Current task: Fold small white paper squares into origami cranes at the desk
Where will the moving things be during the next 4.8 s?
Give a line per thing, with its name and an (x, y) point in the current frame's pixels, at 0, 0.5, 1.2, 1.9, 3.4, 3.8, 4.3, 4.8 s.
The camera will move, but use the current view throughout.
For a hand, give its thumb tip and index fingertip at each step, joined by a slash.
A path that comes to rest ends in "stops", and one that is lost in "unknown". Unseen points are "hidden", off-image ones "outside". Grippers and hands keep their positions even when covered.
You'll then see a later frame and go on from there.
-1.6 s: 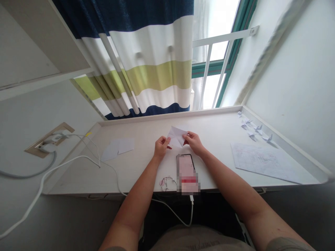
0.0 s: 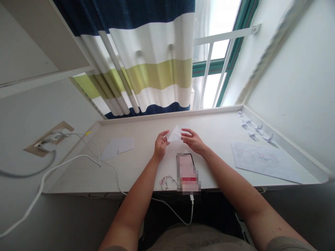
left hand: (170, 140)/(168, 132) (174, 141)/(167, 133) (173, 138)/(173, 137) (175, 140)/(172, 139) (175, 140)/(173, 138) (173, 139)/(171, 136) (175, 139)/(172, 138) (177, 142)/(170, 136)
right hand: (181, 138)/(181, 130) (181, 137)/(179, 133) (180, 138)/(179, 134) (178, 140)/(178, 136) (179, 139)/(178, 137) (180, 137)/(179, 134) (179, 139)/(179, 134) (180, 136)/(182, 132)

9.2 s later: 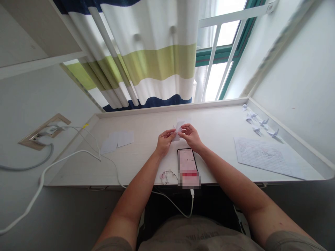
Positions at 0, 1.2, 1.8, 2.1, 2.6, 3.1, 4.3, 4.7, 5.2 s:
left hand: (176, 133)/(175, 130) (174, 132)/(171, 127) (175, 132)/(172, 130) (175, 131)/(174, 130) (174, 132)/(174, 130) (172, 130)/(167, 125) (173, 132)/(171, 128) (173, 133)/(169, 125) (174, 133)/(167, 131)

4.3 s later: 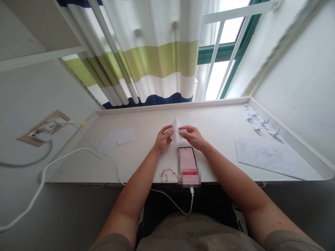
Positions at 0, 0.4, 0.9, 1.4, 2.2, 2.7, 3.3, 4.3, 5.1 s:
right hand: (180, 132)/(179, 130) (180, 132)/(179, 129) (180, 132)/(179, 129) (181, 130)/(180, 127) (181, 128)/(184, 124) (181, 131)/(179, 128) (179, 132)/(179, 128) (178, 132)/(178, 131) (181, 131)/(181, 127)

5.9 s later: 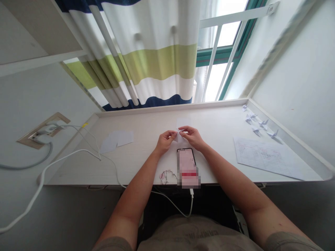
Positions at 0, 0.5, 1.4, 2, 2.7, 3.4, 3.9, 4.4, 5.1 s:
right hand: (179, 132)/(178, 130) (178, 133)/(179, 133) (178, 134)/(179, 134) (176, 136)/(176, 137) (176, 135)/(176, 137) (177, 133)/(177, 133) (178, 134)/(179, 130) (179, 132)/(179, 127) (182, 130)/(180, 133)

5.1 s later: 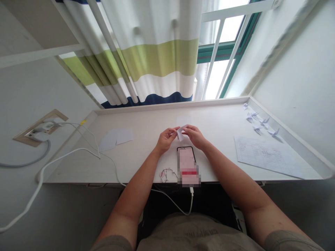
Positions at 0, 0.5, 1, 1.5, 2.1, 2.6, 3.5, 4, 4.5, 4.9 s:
right hand: (182, 128)/(181, 131) (182, 127)/(182, 132) (179, 133)/(178, 128) (175, 136)/(176, 130) (177, 134)/(176, 130) stops

